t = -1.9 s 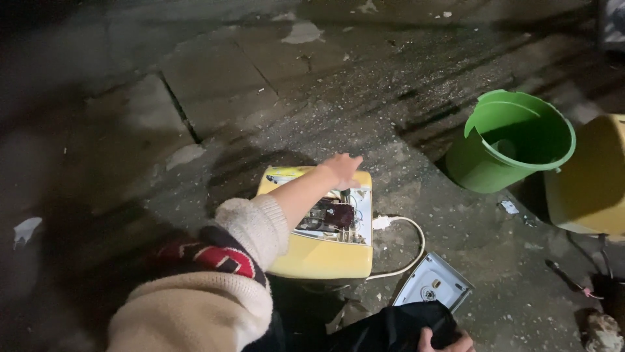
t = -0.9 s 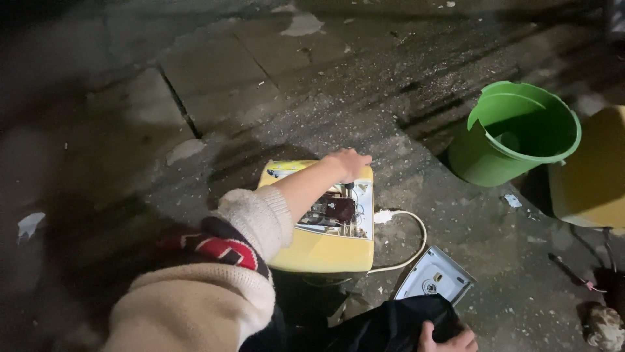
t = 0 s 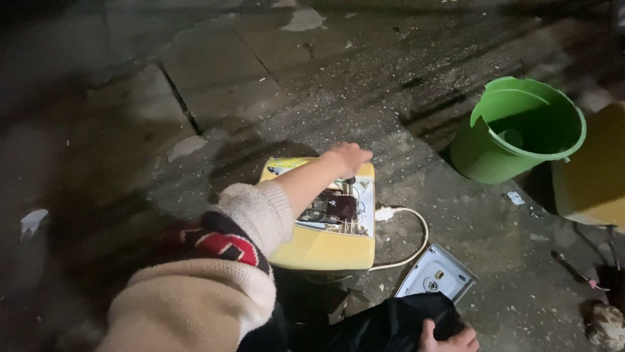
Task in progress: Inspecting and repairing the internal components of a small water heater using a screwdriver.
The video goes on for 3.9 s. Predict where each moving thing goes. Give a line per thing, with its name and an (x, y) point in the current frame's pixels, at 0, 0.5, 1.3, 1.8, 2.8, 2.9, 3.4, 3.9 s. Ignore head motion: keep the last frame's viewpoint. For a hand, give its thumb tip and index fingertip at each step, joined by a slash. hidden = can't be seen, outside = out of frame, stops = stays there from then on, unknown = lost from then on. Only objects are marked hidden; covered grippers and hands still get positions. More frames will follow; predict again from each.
left hand: (352, 162)/(361, 163) (345, 169)/(356, 160) (345, 171)/(356, 163) (364, 178)/(358, 154) (359, 175)/(347, 173) (356, 178)/(349, 171) (355, 176)/(348, 166) (346, 172)/(351, 175)

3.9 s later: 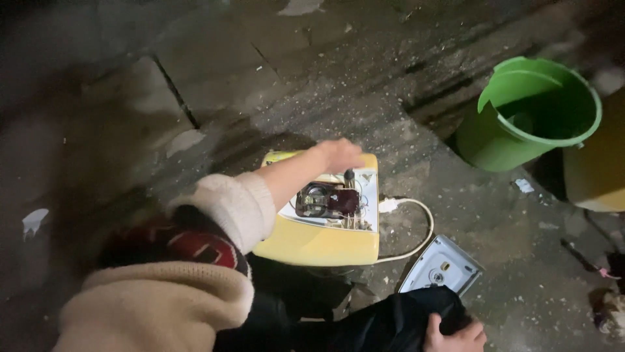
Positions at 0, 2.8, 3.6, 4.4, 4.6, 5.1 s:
black-handled screwdriver: (350, 175) (266, 186) (255, 182) stops
left hand: (348, 163)/(354, 165) (272, 193)/(265, 184) (264, 190)/(256, 184) stops
right hand: (435, 315)/(464, 321) (415, 296)/(435, 291) (353, 202)/(358, 204) (346, 202)/(356, 202) stops

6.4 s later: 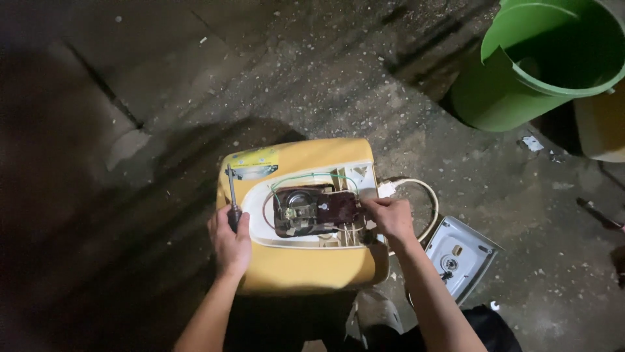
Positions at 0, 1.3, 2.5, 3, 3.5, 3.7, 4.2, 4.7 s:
black-handled screwdriver: (233, 206) (211, 198) (223, 201) (226, 197) (232, 200) (235, 201) stops
left hand: (247, 215)/(235, 208) (227, 211)/(215, 208) (237, 206)/(224, 200) (239, 207)/(227, 199) (245, 210)/(230, 200) (247, 211)/(232, 201) (248, 209)/(234, 199) (251, 203)/(236, 196)
right hand: (364, 205)/(366, 208) (457, 281)/(459, 278) unknown

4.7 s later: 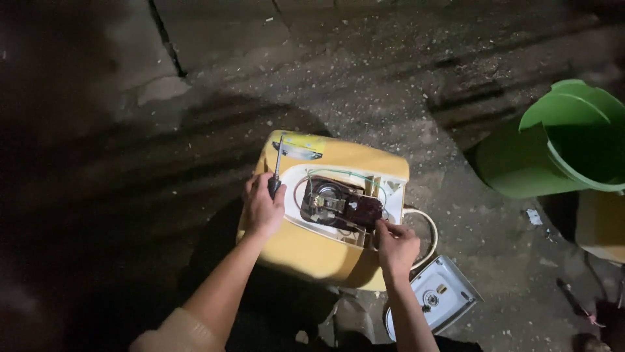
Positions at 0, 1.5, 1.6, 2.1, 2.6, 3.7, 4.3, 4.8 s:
black-handled screwdriver: (276, 176) (334, 205) (343, 216) (362, 218) (368, 217) (404, 222) stops
left hand: (287, 186)/(275, 174) (309, 210)/(320, 204) (319, 214)/(333, 211) (345, 209)/(348, 208) (350, 213)/(346, 211) (410, 213)/(421, 194) (407, 208)/(412, 192) (411, 209)/(422, 192)
right hand: (380, 221)/(383, 222) (371, 226)/(395, 219) (370, 226)/(393, 222) (369, 226)/(379, 222) (372, 227)/(378, 223) (363, 230)/(389, 218) stops

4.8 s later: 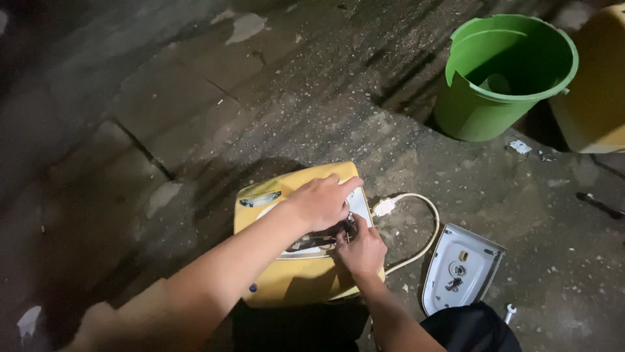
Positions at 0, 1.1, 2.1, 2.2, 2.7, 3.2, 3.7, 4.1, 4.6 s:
left hand: (346, 202)/(354, 182) (358, 215)/(354, 198) (354, 196)/(346, 190) (351, 204)/(361, 198) (345, 202)/(331, 198) (340, 206)/(338, 201) (324, 221)/(312, 210) (327, 229)/(312, 222) (324, 234)/(308, 228)
right hand: (342, 235)/(355, 217) (340, 232)/(356, 221) (340, 232)/(359, 213) (340, 234)/(361, 213) (346, 226)/(349, 220) (341, 229)/(352, 213) (524, 300)/(527, 293) (464, 311)/(465, 296) (458, 299)/(454, 290)

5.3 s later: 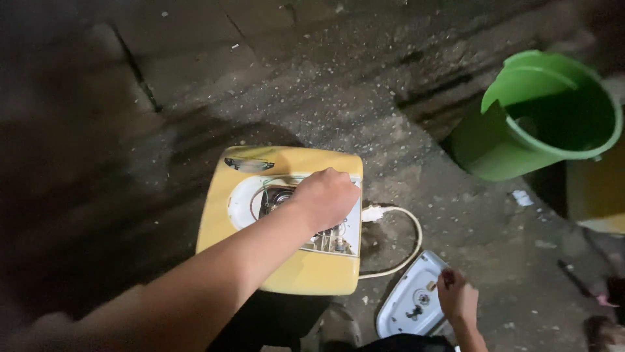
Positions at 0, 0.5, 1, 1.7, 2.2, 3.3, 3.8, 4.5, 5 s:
left hand: (339, 196)/(340, 199) (320, 186)/(319, 182) (278, 220)/(269, 208) (282, 214)/(269, 203) stops
right hand: (441, 279)/(445, 275) (406, 278)/(411, 272) (388, 243)/(386, 241) (348, 203)/(355, 210) (354, 206)/(360, 214) (350, 209)/(357, 211) (348, 209)/(356, 212) (346, 208)/(356, 213) (344, 219)/(351, 207)

